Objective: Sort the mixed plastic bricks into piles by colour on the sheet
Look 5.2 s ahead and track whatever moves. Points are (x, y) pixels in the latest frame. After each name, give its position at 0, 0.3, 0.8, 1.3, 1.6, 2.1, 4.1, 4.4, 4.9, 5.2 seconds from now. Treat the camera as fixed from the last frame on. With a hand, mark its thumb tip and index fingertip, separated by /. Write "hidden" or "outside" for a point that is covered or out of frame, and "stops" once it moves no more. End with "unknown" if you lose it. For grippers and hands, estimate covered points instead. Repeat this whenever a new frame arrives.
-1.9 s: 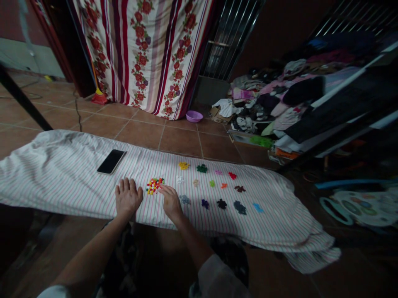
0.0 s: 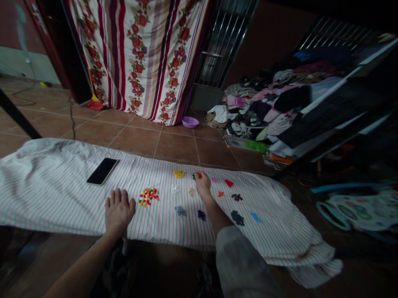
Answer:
small pink brick: (197, 175) (204, 174) (205, 176) hidden hidden hidden hidden hidden hidden hidden
small lime green brick: hidden hidden hidden hidden hidden (159, 191) (196, 186) (209, 191) stops
right hand: (196, 174)/(194, 173) (203, 174)/(201, 174) (206, 176)/(203, 174) (167, 192)/(163, 190) (159, 197)/(157, 192) (159, 193)/(157, 192) (197, 191)/(194, 187) (213, 193)/(208, 190) stops

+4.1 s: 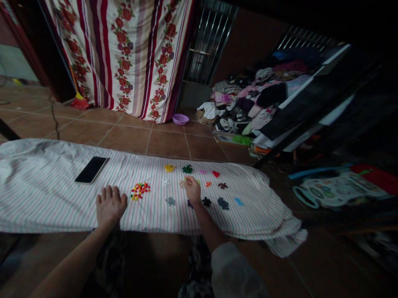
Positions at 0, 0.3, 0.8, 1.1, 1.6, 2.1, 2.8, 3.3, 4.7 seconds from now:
small lime green brick: (186, 178) (198, 181) (198, 181) (197, 182) (196, 183) (196, 183) hidden hidden hidden
right hand: (186, 182)/(184, 178) (202, 183)/(197, 181) (201, 184)/(196, 180) (199, 184)/(196, 180) (196, 186)/(193, 181) (195, 184)/(192, 182) (198, 178)/(194, 175) (152, 193)/(149, 188) (155, 196)/(151, 195)

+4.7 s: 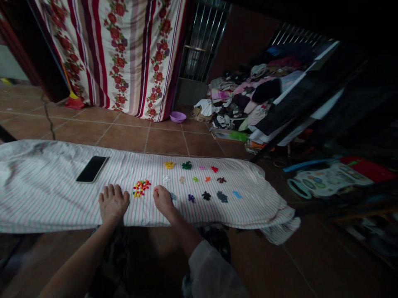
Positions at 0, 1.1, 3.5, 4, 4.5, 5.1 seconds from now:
small orange brick: (156, 190) (210, 181) hidden hidden hidden hidden
small orange brick: hidden hidden hidden (142, 181) (143, 182) (159, 178)
right hand: (156, 192)/(153, 192) (212, 184)/(208, 180) unknown

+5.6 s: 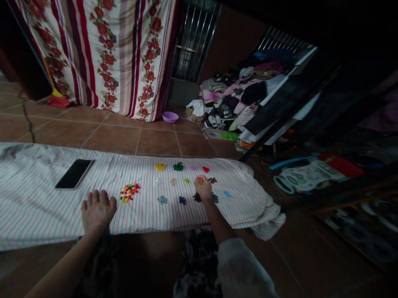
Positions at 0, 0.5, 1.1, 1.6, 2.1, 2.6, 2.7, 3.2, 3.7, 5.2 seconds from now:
small orange brick: hidden hidden hidden hidden (137, 185) (135, 185) (135, 185) (140, 185) (158, 182) (199, 183)
right hand: (197, 181)/(195, 179) (203, 184)/(199, 181) (204, 185)/(200, 180) (190, 176)/(186, 172) (143, 186)/(138, 185) (137, 189)/(134, 187) (137, 189)/(134, 188) (140, 188)/(138, 187) (161, 186)/(157, 183) (202, 188)/(197, 186)

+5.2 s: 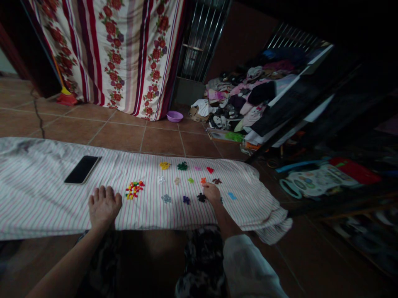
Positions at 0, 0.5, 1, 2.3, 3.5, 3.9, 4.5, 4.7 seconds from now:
small orange brick: hidden hidden hidden (141, 182) (202, 177) (207, 181) stops

